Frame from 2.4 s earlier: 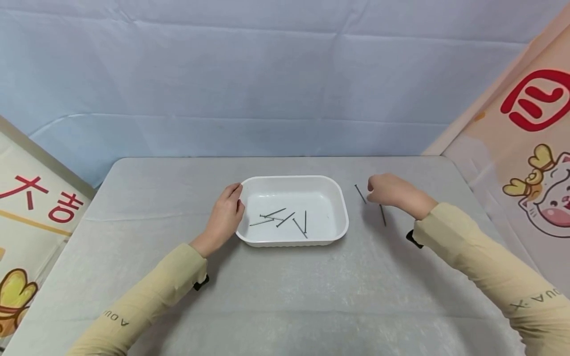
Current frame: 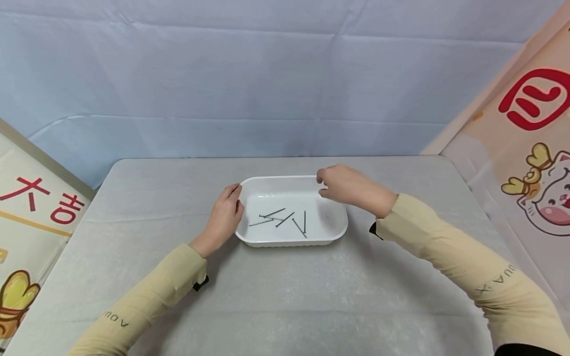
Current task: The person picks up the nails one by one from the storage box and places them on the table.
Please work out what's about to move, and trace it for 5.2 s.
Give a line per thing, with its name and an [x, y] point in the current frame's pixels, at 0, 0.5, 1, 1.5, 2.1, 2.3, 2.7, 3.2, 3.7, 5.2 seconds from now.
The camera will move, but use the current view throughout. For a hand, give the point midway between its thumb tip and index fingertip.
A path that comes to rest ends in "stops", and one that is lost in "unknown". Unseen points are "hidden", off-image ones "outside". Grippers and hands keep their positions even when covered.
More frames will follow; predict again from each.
right hand: [327, 187] [318, 189] [306, 192] [296, 196] [287, 196] [285, 197] [281, 201] [280, 205] [279, 208] [285, 206]

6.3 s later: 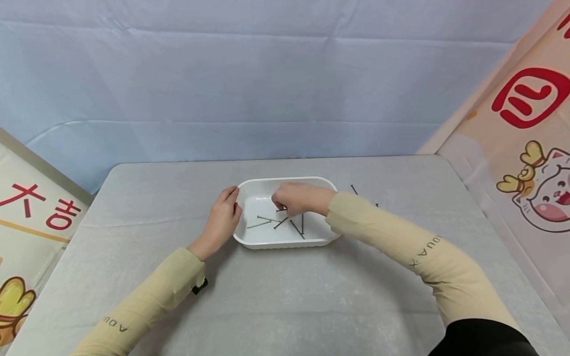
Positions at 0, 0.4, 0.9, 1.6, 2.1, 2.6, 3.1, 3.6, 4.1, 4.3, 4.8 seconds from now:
dark metal nail: [284, 210] [291, 209] [304, 206] [314, 204] [324, 202] [333, 200] [344, 199] [352, 199] [360, 204] [363, 207] [366, 215]
right hand: [295, 209] [301, 208] [314, 206] [325, 205] [334, 203] [343, 201] [353, 201] [363, 202] [370, 206] [371, 209] [374, 218]

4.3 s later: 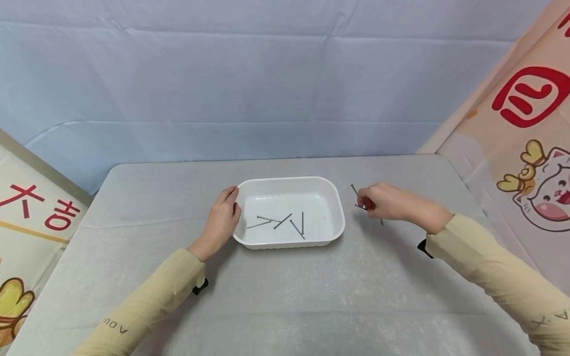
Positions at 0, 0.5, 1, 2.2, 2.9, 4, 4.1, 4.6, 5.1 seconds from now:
dark metal nail: [363, 208] [366, 216] [369, 225] [372, 234] stops
right hand: [371, 210] [375, 219] [376, 226] [379, 231] [371, 217] [342, 203] [340, 202] [329, 197] [319, 196]

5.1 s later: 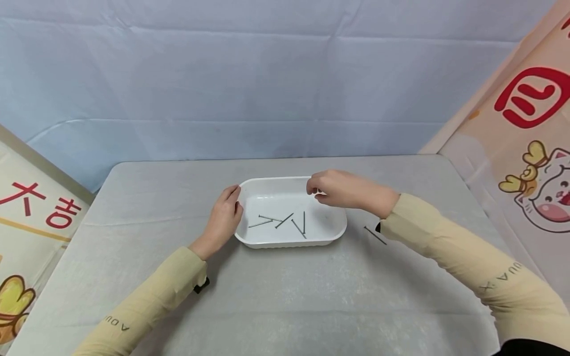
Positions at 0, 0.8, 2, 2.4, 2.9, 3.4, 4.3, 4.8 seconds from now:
right hand: [320, 195] [302, 197] [280, 206] [275, 208] [274, 212] stops

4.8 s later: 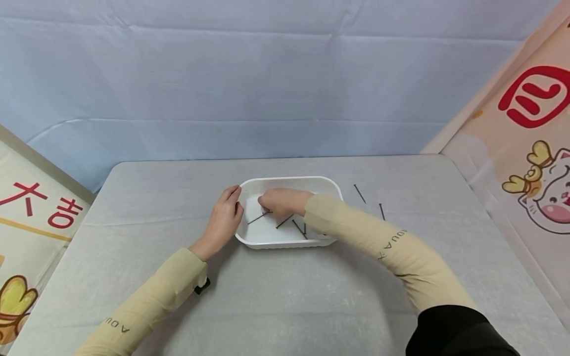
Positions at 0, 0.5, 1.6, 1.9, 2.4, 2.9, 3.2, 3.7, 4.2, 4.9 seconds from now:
dark metal nail: [271, 212] [274, 206] [288, 202] [293, 200] [303, 198] [313, 194] [322, 191] [335, 187] [351, 181] [371, 179]
right hand: [279, 213] [282, 207] [299, 203] [303, 201] [313, 200] [323, 196] [331, 193] [345, 189] [361, 185] [379, 184]

